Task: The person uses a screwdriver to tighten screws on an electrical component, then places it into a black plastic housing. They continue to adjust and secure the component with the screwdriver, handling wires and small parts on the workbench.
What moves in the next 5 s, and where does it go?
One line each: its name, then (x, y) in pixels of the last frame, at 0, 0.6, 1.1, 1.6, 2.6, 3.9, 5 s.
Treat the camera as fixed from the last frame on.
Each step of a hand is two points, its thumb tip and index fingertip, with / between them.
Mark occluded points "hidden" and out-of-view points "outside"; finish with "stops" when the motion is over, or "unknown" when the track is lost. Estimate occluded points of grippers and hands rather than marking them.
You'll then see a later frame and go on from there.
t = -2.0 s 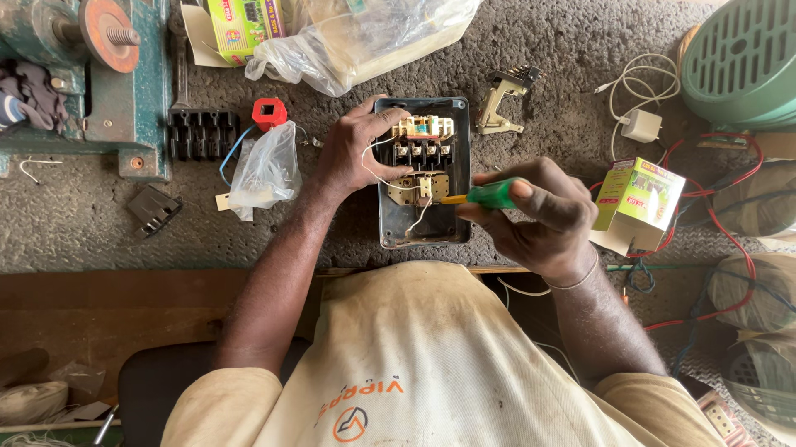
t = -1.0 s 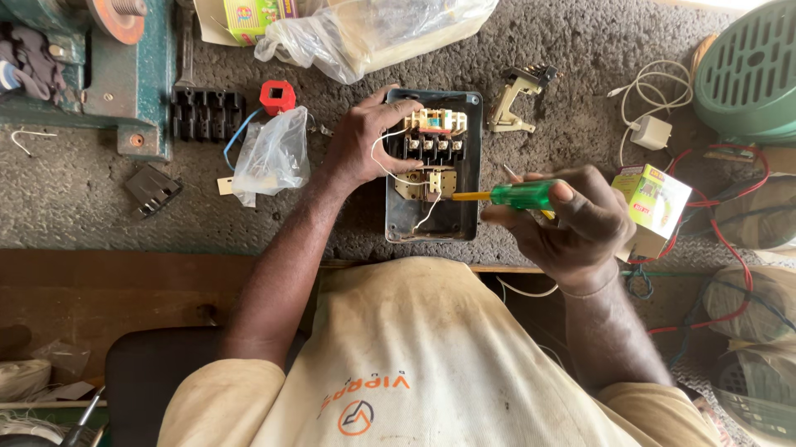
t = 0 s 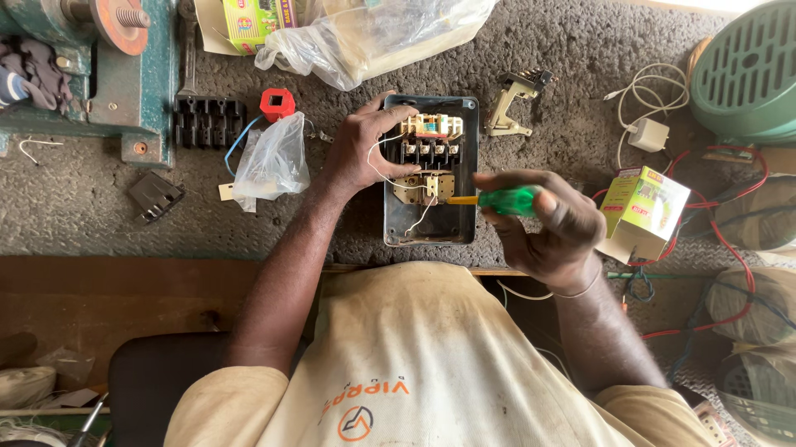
green-handled screwdriver with yellow shaft: (493, 200) (524, 175) (524, 175) (526, 173) hidden (513, 141) (509, 146)
left hand: (418, 169)/(414, 111) (416, 168)/(414, 109) (417, 168)/(414, 110) (416, 168)/(414, 110) (450, 147)/(447, 89) (422, 166)/(418, 104) (413, 179)/(421, 108)
right hand: (486, 212)/(534, 188) (522, 184)/(601, 172) (519, 182)/(603, 170) (521, 175)/(609, 165) (550, 172)/(522, 113) (504, 171)/(581, 106) (508, 162)/(566, 108)

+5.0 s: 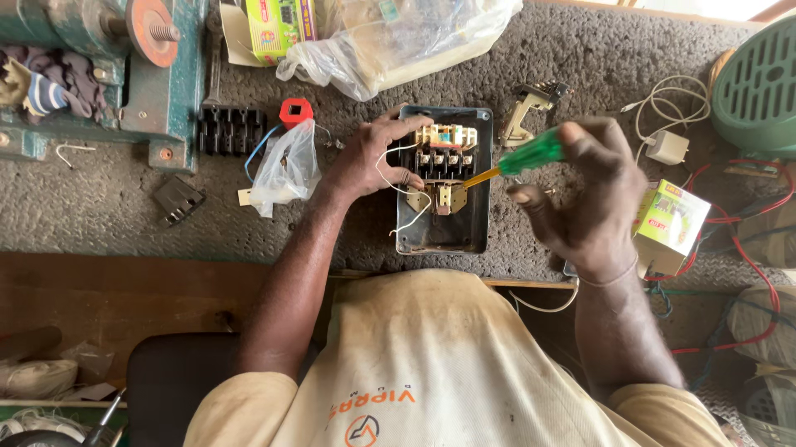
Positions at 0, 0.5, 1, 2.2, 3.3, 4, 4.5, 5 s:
green-handled screwdriver with yellow shaft: (512, 163) (594, 196) (446, 200) (446, 190) (436, 200) (432, 185) stops
left hand: (421, 192)/(429, 124) (419, 194)/(429, 124) (415, 189)/(423, 123) (415, 193)/(425, 125) (416, 185)/(418, 118) (418, 185)/(418, 119) (415, 193)/(417, 129) (411, 179)/(420, 119)
right hand: (512, 178)/(566, 127) (611, 190)/(671, 158) (464, 204)/(492, 186) (443, 200)/(473, 163) (451, 199)/(475, 171) (442, 186)/(463, 168) (442, 198)/(456, 173) (450, 246)/(424, 203)

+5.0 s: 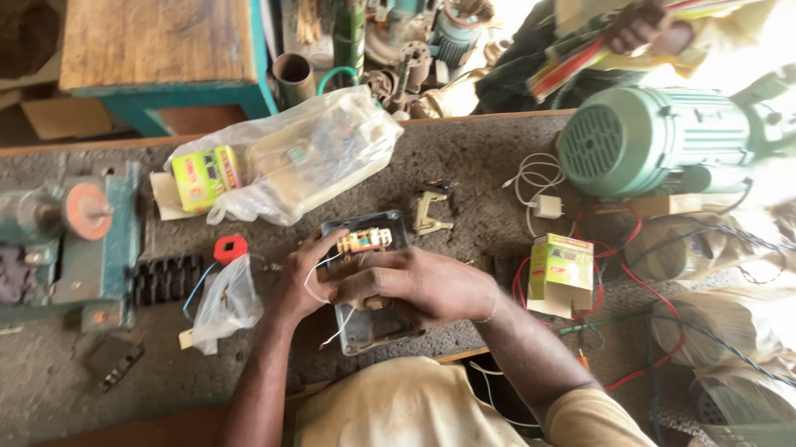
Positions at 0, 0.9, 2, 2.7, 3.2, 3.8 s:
green-handled screwdriver with yellow shaft: (353, 278) (353, 272) (429, 272) (432, 250) (430, 252) (417, 273)
right hand: (386, 325)/(350, 294) (365, 271)/(349, 262) (441, 279)/(441, 255) (444, 249)/(457, 214) (446, 252)/(447, 222) (404, 271)/(433, 239)

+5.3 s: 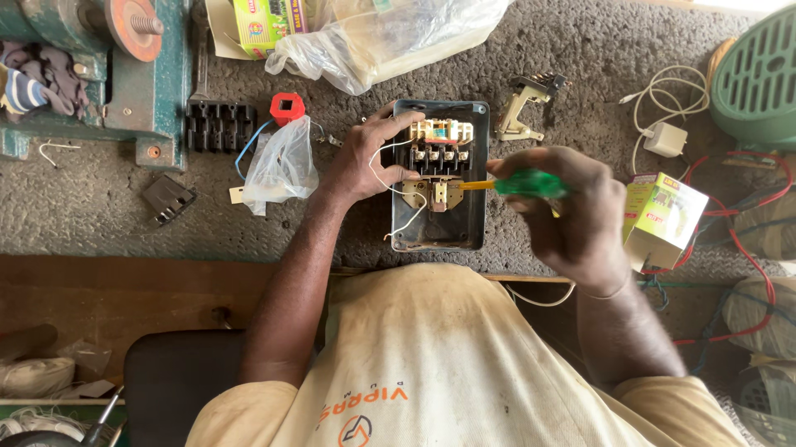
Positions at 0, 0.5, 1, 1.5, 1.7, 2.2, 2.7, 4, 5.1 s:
green-handled screwdriver with yellow shaft: (507, 185) (531, 205) (518, 201) (497, 213) (482, 214) (475, 210) (471, 205) (521, 201) (521, 200)
right hand: (521, 186)/(515, 171) (559, 212)/(590, 175) (555, 212)/(595, 176) (493, 241)/(541, 208) (486, 242)/(522, 212) (498, 213)/(565, 179) (506, 211)/(568, 181) (512, 205)/(561, 165) (518, 202)/(539, 176)

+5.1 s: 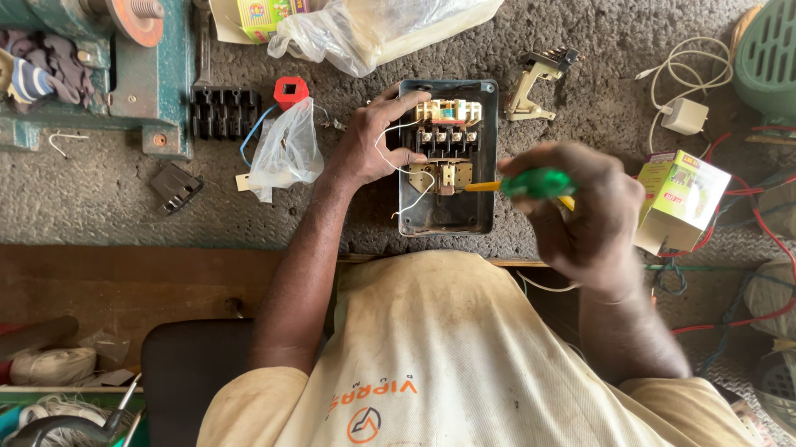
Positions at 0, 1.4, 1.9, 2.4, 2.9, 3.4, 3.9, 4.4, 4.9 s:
green-handled screwdriver with yellow shaft: (512, 185) (570, 88) (587, 109) stops
metal contactor armature with black bar: (539, 84) (539, 84) (539, 84) (548, 72) (571, 151) (521, 166) (508, 164) (502, 179) (505, 159)
thin white wire: (388, 163) (388, 163) (386, 151) (407, 121) (352, 147) stops
left hand: (425, 165)/(427, 93) (421, 187)/(393, 141) (431, 199)/(429, 188) (398, 137)/(402, 108) (513, 182)/(519, 92) (477, 155)/(502, 129) (469, 158)/(490, 132) (468, 167)/(492, 131) (497, 165)/(509, 85)
right hand: (526, 186)/(549, 158) (554, 93)/(580, 70) (626, 63)/(650, 34) (523, 83)/(606, 30) (614, 155)/(622, 124) (601, 149)/(557, 123) (490, 195)/(508, 129) (577, 167)/(564, 130) (514, 180)/(522, 148)

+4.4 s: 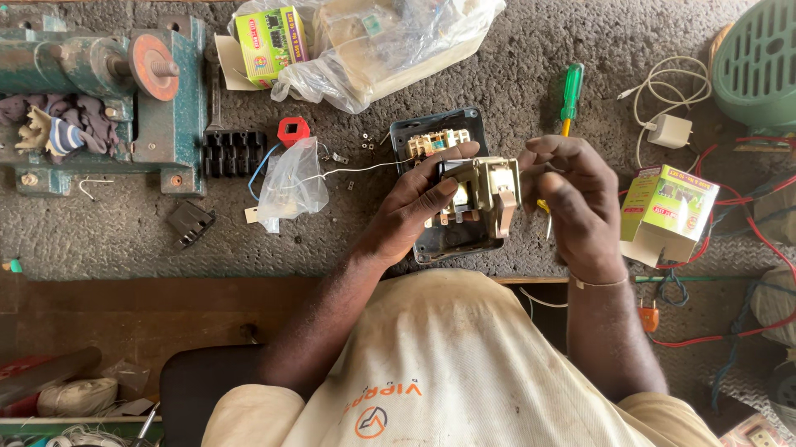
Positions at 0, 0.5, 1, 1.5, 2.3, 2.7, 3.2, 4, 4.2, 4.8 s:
black plastic housing with terminal block: (445, 185) (445, 185) (445, 185) (445, 185) (445, 185) (445, 185) (462, 186) (484, 180) (488, 183) (493, 184)
metal contactor armature with black bar: (483, 194) (483, 175) (508, 171) (466, 210) (451, 198) (453, 199) (486, 208) stops
small clear plastic bag: (292, 184) (292, 184) (292, 184) (292, 184) (292, 184) (292, 184) (292, 184) (237, 195) (224, 179) (276, 229)
red coil with blue lead: (294, 130) (294, 130) (294, 130) (294, 130) (294, 130) (294, 130) (294, 130) (294, 130) (294, 130) (300, 156)
left hand: (450, 184)/(473, 150) (479, 181)/(483, 109) (504, 180)/(516, 95) (396, 201)/(402, 141) (380, 203)/(397, 158) (398, 226)/(411, 192) (439, 242)/(406, 182) (290, 214)/(276, 197) (252, 200)/(235, 184) (362, 157)/(364, 149)
right hand: (548, 179)/(535, 146) (493, 194)/(499, 165) (507, 190)/(522, 171) (462, 216)/(475, 211) (442, 205)/(454, 200) (444, 207)/(458, 200) (508, 227)/(516, 202) (528, 214)/(536, 195) (527, 213)/(534, 187) (525, 208)/(528, 190)

